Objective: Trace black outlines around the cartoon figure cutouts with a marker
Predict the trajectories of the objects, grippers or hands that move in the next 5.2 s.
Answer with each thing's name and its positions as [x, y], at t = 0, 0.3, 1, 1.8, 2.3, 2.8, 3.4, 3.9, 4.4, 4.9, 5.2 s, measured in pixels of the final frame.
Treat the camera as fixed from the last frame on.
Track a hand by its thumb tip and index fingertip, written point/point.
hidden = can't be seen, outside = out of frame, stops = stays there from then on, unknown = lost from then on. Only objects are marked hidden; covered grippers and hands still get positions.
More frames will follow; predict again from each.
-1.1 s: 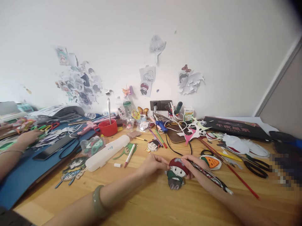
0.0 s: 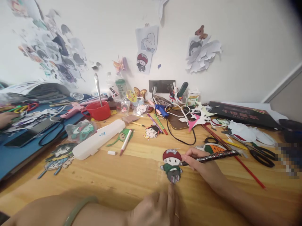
black patterned marker: [211, 158] [209, 157] [207, 161] [206, 162] [206, 161] [207, 158] [202, 179] [191, 180] [166, 154] [220, 159] [215, 171]
red-hatted cartoon cutout: [172, 166] [171, 164] [171, 164] [171, 164] [171, 164] [171, 164] [171, 166] [171, 164] [158, 143] [160, 137] [160, 137]
black-haired cartoon cutout with buns: [152, 132] [152, 132] [152, 132] [152, 132] [152, 132] [152, 132] [153, 131] [149, 134] [139, 143] [174, 178] [174, 179]
left hand: [178, 209]/[176, 194] [175, 209]/[177, 192] [172, 202]/[178, 190] [175, 202]/[177, 192] [173, 200]/[177, 193] [172, 201]/[177, 193] [149, 129]/[157, 125] [148, 140]/[155, 129] [134, 142]/[140, 137] [171, 174]/[173, 159] [164, 196]/[168, 191]
right hand: [182, 154]/[189, 164] [184, 153]/[191, 167] [180, 159]/[188, 170] [179, 161]/[189, 172] [179, 162]/[189, 172] [181, 156]/[192, 169] [175, 174]/[173, 158] [173, 181]/[167, 156] [155, 153]/[152, 139] [185, 149]/[187, 156] [180, 167]/[188, 175]

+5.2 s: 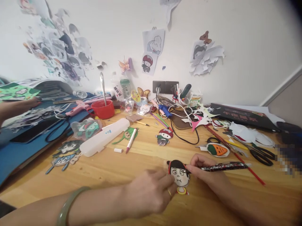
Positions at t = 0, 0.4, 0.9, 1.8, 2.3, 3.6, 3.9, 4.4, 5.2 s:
black patterned marker: [221, 167] [215, 156] [217, 158] [210, 156] [209, 157] [210, 156] [213, 155] [211, 157] [212, 157]
black-haired cartoon cutout with buns: [179, 176] [180, 163] [178, 159] stops
left hand: [172, 191]/[175, 187] [175, 186]/[176, 181] [176, 181]/[180, 171] [179, 181]/[180, 171] [177, 181]/[178, 172] [174, 178]/[177, 174] [175, 178]/[177, 173] stops
right hand: [186, 164]/[194, 171] [186, 150]/[189, 158] [187, 157]/[194, 160] [184, 155]/[191, 160] [185, 155]/[191, 160] [184, 157]/[191, 161] [187, 154]/[193, 158] stops

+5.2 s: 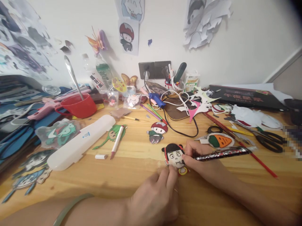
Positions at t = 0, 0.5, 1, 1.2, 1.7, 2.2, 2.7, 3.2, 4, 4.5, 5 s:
black patterned marker: [217, 155] [220, 153] [219, 154] [219, 154] [212, 146] [211, 145] [210, 146] [211, 147] [211, 146] [211, 145] [218, 139]
right hand: [185, 154]/[192, 159] [186, 155]/[195, 160] [186, 154]/[194, 160] [186, 154]/[194, 160] [177, 149]/[183, 150] [180, 151]/[187, 155] [181, 151]/[187, 155] [182, 152]/[188, 155] [180, 152]/[187, 156] [181, 151]/[188, 155] [180, 136]/[189, 145]

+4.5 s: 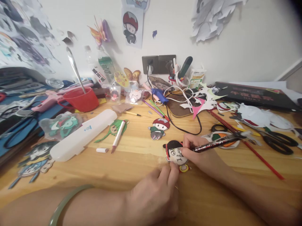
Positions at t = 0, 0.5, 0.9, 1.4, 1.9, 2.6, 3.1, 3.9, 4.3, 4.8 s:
black patterned marker: [215, 144] [224, 137] [224, 154] [214, 154] [214, 153] [213, 154] [211, 170] [221, 169] [217, 167] [217, 162]
black-haired cartoon cutout with buns: [176, 154] [176, 154] [176, 154] [178, 155] [176, 155] [177, 155] [178, 161] [182, 152] [180, 158] [167, 130]
left hand: [172, 184]/[174, 175] [172, 182]/[175, 173] [173, 182]/[175, 176] [168, 149]/[169, 150] [170, 135]/[168, 138] [178, 139]/[174, 137] [175, 162]/[177, 146] [184, 152]/[177, 139] [183, 145]/[179, 144] [165, 130]/[163, 121]
right hand: [183, 148]/[191, 152] [183, 133]/[191, 143] [184, 133]/[181, 136] [185, 137]/[182, 142] [188, 137]/[183, 140] [191, 138]/[184, 136] [187, 154]/[182, 147] [190, 146]/[194, 132] [188, 148]/[190, 134] [189, 139]/[188, 131]

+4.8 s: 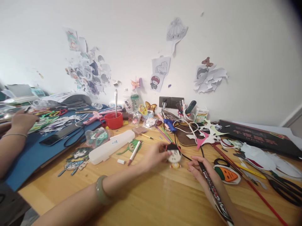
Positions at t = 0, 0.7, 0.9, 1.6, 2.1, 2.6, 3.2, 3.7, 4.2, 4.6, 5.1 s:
black patterned marker: [214, 191] [208, 195] [207, 196] [220, 202] [223, 193] [228, 178] [216, 179] [217, 176] [220, 178] stops
black-haired cartoon cutout with buns: [174, 155] [167, 147] stops
green-haired cartoon cutout with braid: [133, 146] [132, 145] [134, 144] [166, 146] [180, 174] [180, 186] stops
white marker with reddish tip: [134, 153] [134, 153] [138, 153] [140, 155] stops
left hand: [171, 154]/[170, 147] [127, 150]/[125, 148] [129, 146]/[127, 145] [159, 162]/[155, 161] [175, 197]/[171, 200] [164, 177]/[167, 174] [171, 188]/[177, 179] [171, 186]/[176, 179] stops
right hand: [190, 165]/[191, 159] [187, 170]/[186, 166] [187, 171]/[185, 166] [188, 169]/[187, 162] [190, 174]/[187, 169] [197, 161]/[192, 169] [184, 177]/[192, 179] [185, 172]/[193, 176] [189, 177]/[197, 182] [189, 174]/[198, 180] [187, 174]/[196, 180]

